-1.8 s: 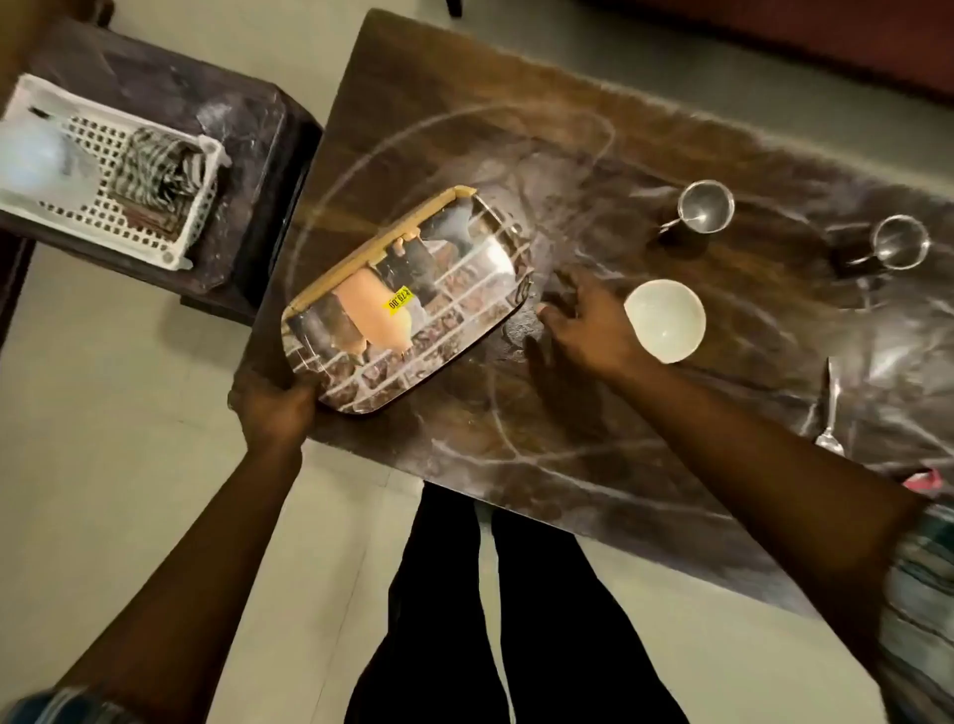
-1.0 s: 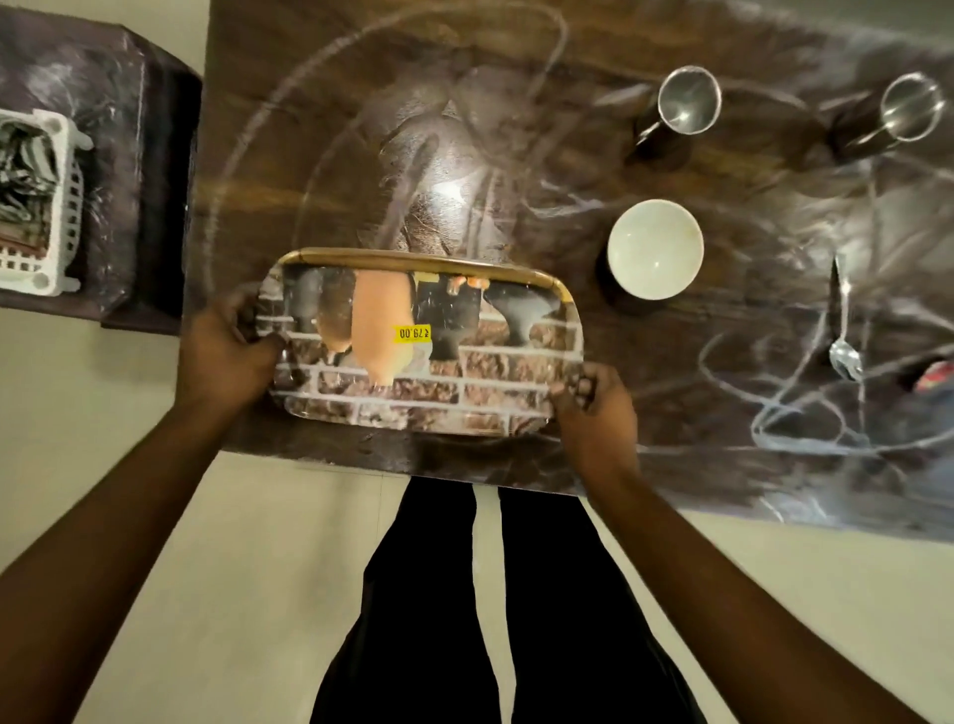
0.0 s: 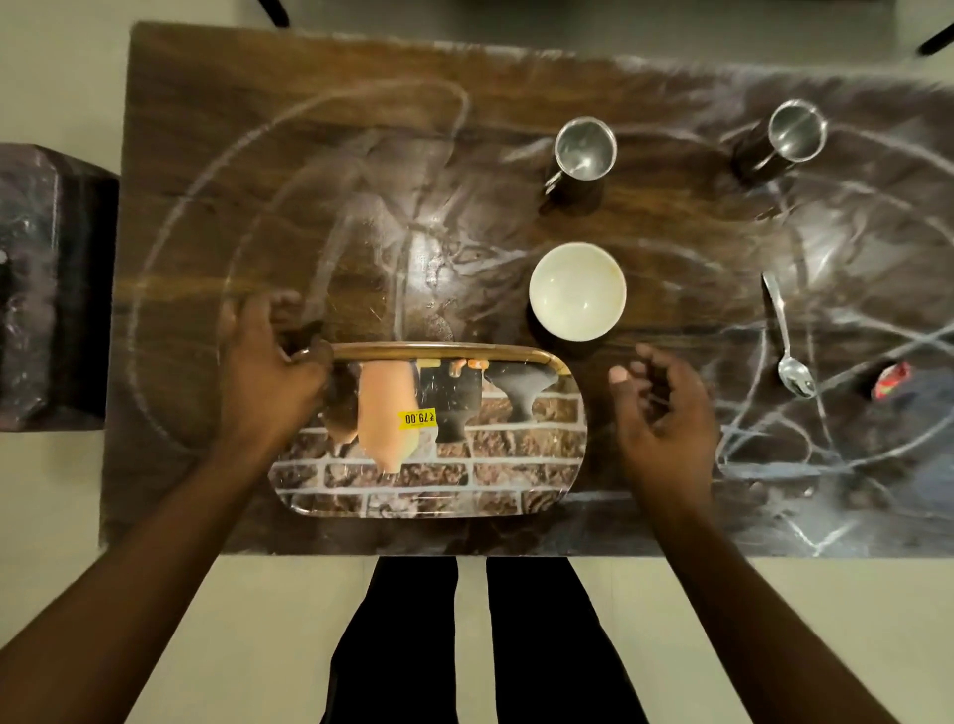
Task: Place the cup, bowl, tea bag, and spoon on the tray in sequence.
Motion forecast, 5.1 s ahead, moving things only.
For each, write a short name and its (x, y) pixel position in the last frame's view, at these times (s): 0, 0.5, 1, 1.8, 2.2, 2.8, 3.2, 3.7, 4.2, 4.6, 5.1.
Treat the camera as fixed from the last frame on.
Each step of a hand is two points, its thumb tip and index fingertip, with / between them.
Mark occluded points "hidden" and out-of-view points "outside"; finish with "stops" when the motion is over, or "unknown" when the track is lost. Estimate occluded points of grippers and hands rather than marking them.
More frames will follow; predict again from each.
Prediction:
steel cup: (584, 152) (584, 152) (553, 138) (323, 396) (320, 386) stops
steel cup: (794, 134) (794, 134) (794, 134) (794, 134) (794, 134) (794, 134) (794, 134) (790, 139) (764, 120) (492, 292) (401, 391)
left hand: (325, 350)/(299, 304) (541, 162)/(528, 130) (524, 154)/(532, 134) (302, 416)/(307, 398) (302, 405)/(307, 386) (302, 337)/(277, 309) (631, 157)/(621, 130) (772, 156)/(782, 126) (739, 124)/(739, 99) (472, 315)/(463, 298) (391, 415)/(388, 399)
right hand: (616, 373)/(636, 349) (617, 156)/(622, 152) (579, 142)/(559, 141) (343, 380)/(342, 378) (330, 366)/(343, 361) (389, 323)/(390, 307) (778, 158)/(773, 146) (813, 158)/(805, 151) (801, 136)/(782, 128) (525, 292)/(517, 284) (419, 382)/(422, 371)

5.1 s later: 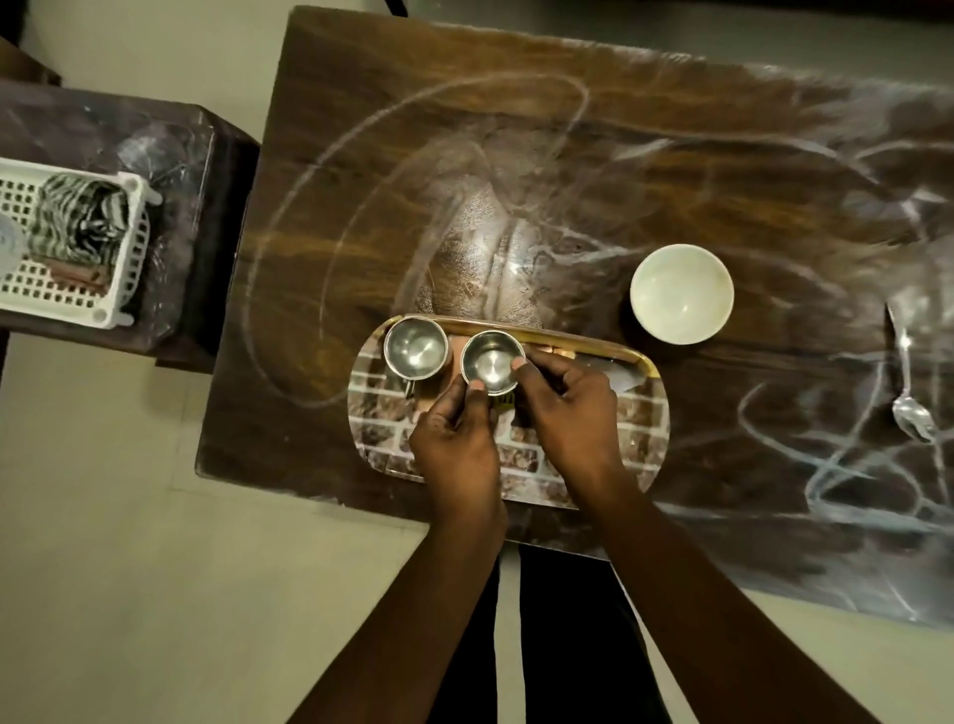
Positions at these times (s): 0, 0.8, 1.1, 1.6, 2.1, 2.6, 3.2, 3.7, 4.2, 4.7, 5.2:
white bowl: (681, 294) (681, 294) (681, 294) (683, 293) (628, 345) (444, 465) (440, 440) stops
left hand: (479, 386)/(477, 370) (481, 383)/(479, 377) (507, 405)/(488, 383) (642, 300)/(661, 289) (576, 344)/(600, 312) (392, 460)/(406, 435) (391, 434)/(400, 410) (464, 446)/(467, 426) (896, 453)/(928, 440) outside outside
right hand: (517, 355)/(514, 348) (522, 349)/(527, 336) (625, 348)/(623, 335) (735, 302)/(741, 283) (684, 358)/(673, 345) (492, 463)/(490, 451) (488, 447)/(490, 434) (596, 447)/(596, 435) outside outside outside

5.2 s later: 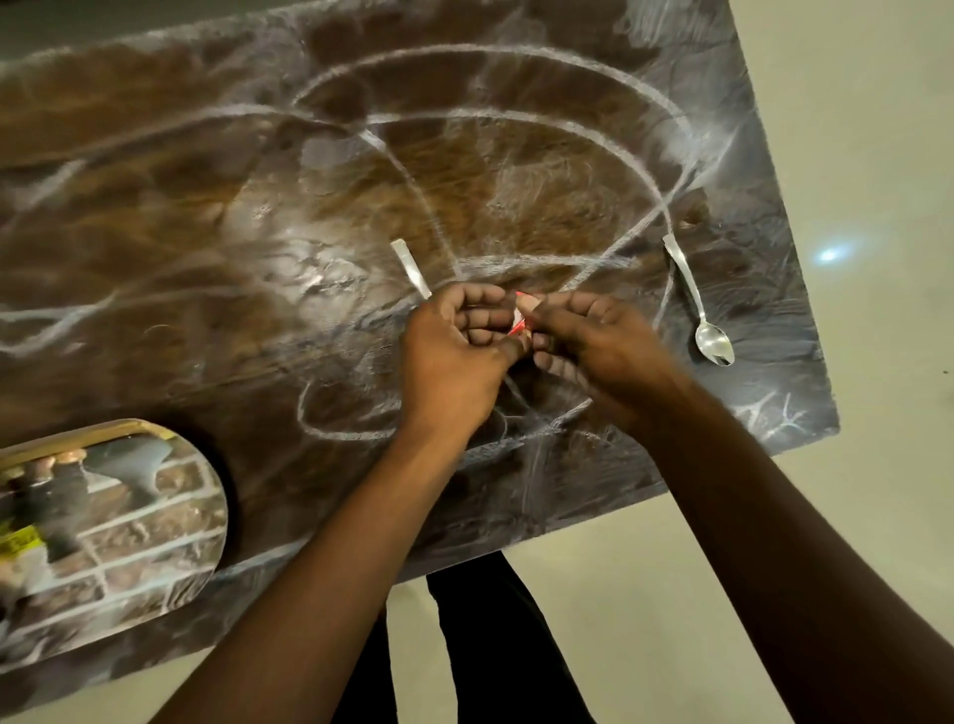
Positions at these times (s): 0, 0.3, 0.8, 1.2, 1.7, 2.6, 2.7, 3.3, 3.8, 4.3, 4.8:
small red packet: (520, 315) (297, 375) (108, 486) (104, 473) (79, 473) hidden hidden hidden (77, 481) stops
small red packet: outside outside outside outside outside outside outside outside (449, 42) (149, 356) (116, 481)
left hand: (513, 345)/(491, 301) (283, 422)/(253, 383) (91, 529)/(106, 524) (104, 505)/(132, 508) (93, 499)/(72, 528) (501, 109)/(500, 96) (529, 101)/(529, 89) (456, 121)/(458, 107) (352, 105)/(345, 85) (151, 392)/(149, 384) (133, 502)/(150, 507)
right hand: (518, 312)/(515, 317) (290, 366)/(305, 361) (91, 472)/(99, 466) (98, 458)/(90, 469) (81, 441)/(96, 453) (659, 20)/(657, 21) outside outside (441, 79)/(443, 55) (170, 357)/(169, 327) (124, 456)/(122, 459)

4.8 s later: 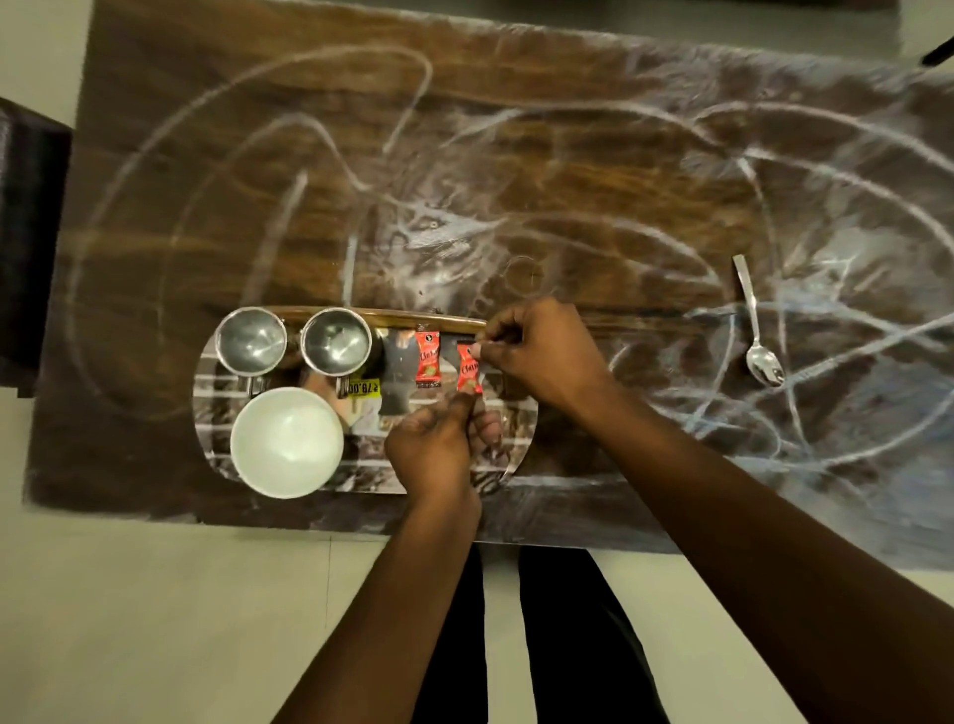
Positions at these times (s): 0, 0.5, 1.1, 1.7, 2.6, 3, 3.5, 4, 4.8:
steel spoon: (754, 324) (754, 324) (754, 324) (758, 320) (443, 422) (439, 413) stops
left hand: (472, 390)/(477, 400) (471, 381)/(470, 394) (586, 367)/(574, 386) (731, 295)/(722, 288) (440, 427)/(439, 424) (435, 418)/(433, 419) (435, 413)/(433, 417) (437, 416)/(437, 424) (880, 355)/(876, 343)
right hand: (482, 349)/(482, 351) (486, 343)/(490, 343) (731, 375)/(725, 388) (767, 377)/(772, 378) (517, 422)/(514, 422) (516, 412)/(510, 408) (511, 405)/(507, 402) (506, 401)/(506, 397) outside

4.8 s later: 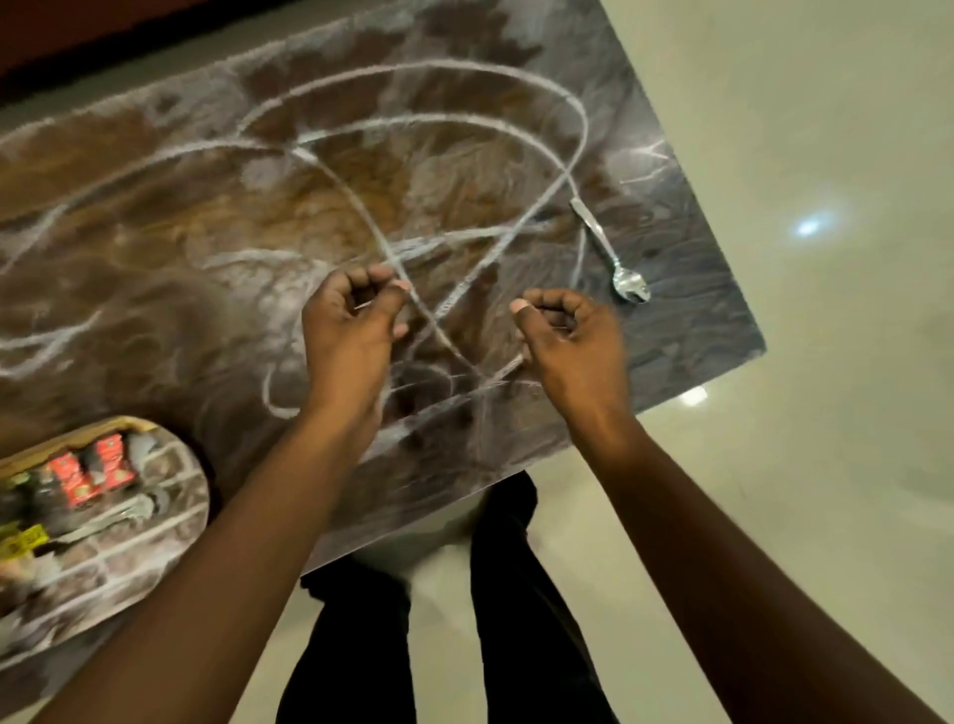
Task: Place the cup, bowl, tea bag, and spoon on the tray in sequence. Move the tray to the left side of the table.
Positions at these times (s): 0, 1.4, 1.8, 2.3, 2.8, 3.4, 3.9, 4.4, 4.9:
brick-patterned tray: (52, 545) (52, 545) (52, 545) (52, 545) (52, 545) (38, 553) (7, 563) outside outside
steel spoon: (611, 255) (242, 453) (194, 529) (224, 516) (234, 510) (61, 346) stops
left hand: (407, 285)/(402, 275) (157, 490)/(163, 493) (73, 589)/(81, 589) (91, 582)/(98, 586) (61, 594)/(69, 612) outside outside outside outside
right hand: (528, 301)/(534, 303) (263, 451)/(267, 452) (171, 530)/(174, 533) (181, 526)/(183, 525) (159, 526)/(170, 530) (174, 477)/(184, 468) (162, 461)/(157, 463) outside outside

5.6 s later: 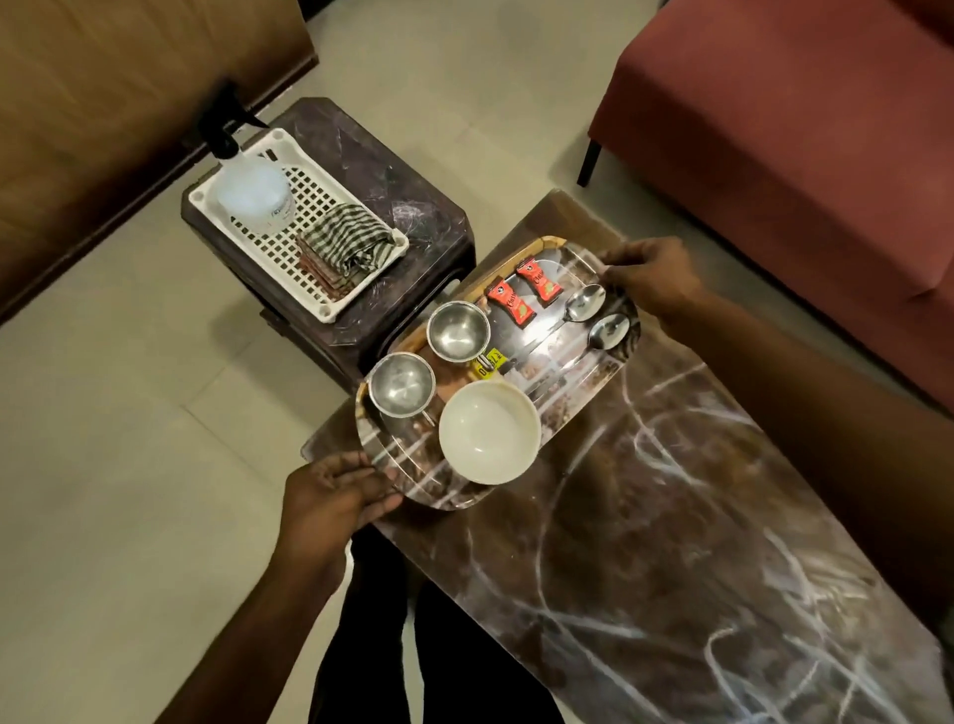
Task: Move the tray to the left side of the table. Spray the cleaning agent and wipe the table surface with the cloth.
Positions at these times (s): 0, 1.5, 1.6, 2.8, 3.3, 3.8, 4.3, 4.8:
brick-patterned tray: (498, 373) (490, 354) stops
spray bottle with black nozzle: (246, 179) (246, 179) (246, 179) (274, 197) (264, 207) (366, 253) (713, 569) outside
checkered cloth: (350, 240) (350, 240) (350, 240) (341, 232) (326, 224) (526, 320) outside outside
left hand: (393, 476)/(380, 462) (380, 423)/(371, 423) (360, 405)/(354, 405) (252, 148)/(234, 128) (239, 122)/(242, 121) (413, 153)/(414, 184) outside outside
right hand: (605, 278)/(600, 270) (543, 261)/(537, 256) (519, 271)/(512, 263) (333, 234)/(370, 215) (310, 227)/(344, 211) (525, 335)/(527, 319) outside outside

